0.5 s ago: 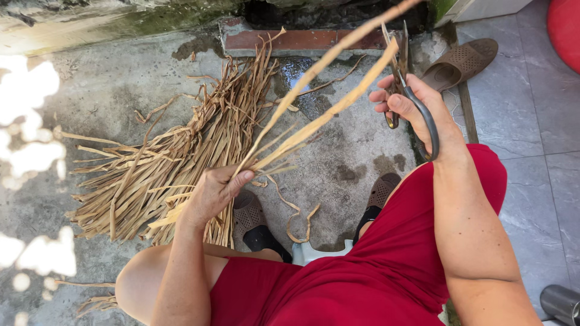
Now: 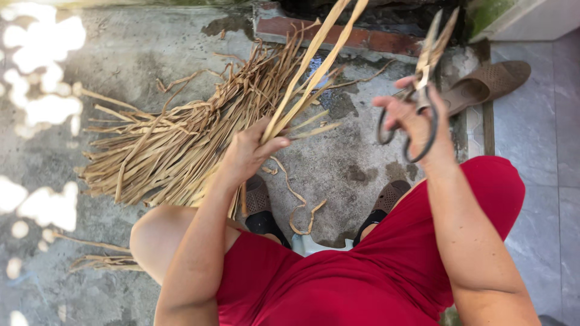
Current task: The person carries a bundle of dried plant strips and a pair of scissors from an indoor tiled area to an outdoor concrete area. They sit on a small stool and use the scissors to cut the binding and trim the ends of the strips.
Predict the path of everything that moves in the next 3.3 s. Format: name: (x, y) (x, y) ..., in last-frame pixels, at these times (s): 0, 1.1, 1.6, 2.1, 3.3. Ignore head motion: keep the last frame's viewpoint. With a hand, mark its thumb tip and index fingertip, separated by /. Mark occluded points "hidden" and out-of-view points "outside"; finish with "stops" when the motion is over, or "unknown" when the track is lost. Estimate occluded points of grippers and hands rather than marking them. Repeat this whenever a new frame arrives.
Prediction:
black-handled scissors: (420, 86) hidden hidden hidden (450, 112)
few long trimmed dried strips: (288, 107) hidden (86, 289) (118, 261) (107, 256)
right hand: (393, 100)/(399, 85) (454, 66)/(457, 59) unknown

